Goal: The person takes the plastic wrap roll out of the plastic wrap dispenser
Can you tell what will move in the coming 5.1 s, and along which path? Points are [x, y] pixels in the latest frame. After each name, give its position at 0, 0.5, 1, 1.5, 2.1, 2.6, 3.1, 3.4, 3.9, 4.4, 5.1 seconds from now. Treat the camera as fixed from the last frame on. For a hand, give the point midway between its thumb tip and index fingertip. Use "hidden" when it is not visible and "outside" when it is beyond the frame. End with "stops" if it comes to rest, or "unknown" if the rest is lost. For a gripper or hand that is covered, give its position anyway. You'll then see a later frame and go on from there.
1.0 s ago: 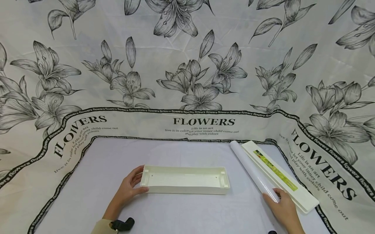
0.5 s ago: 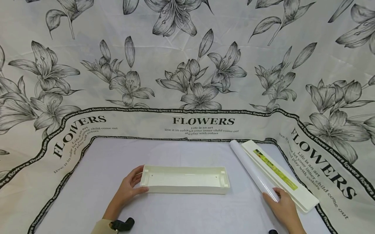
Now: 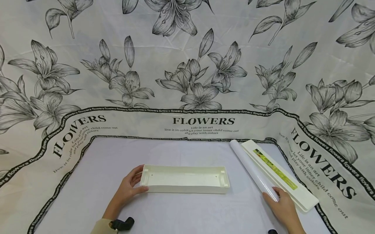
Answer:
left hand: [153, 175] [153, 175] [153, 175] [153, 175] [153, 175] [149, 175] [141, 179] [140, 181] [140, 181] [139, 180] [139, 178]
right hand: [273, 189] [273, 188] [272, 187] [272, 187] [271, 184] [273, 179] [266, 176] [264, 176] [261, 177] [258, 177] [256, 175]

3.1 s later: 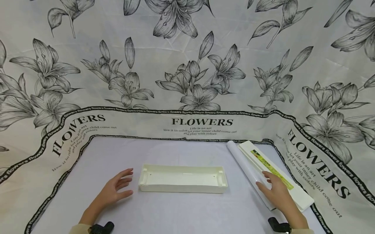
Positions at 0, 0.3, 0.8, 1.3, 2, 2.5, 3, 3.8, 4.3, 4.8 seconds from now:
right hand: [264, 176] [262, 177] [259, 177] [256, 177] [253, 175] [250, 172] [244, 171] [238, 175] [240, 177] [244, 176]

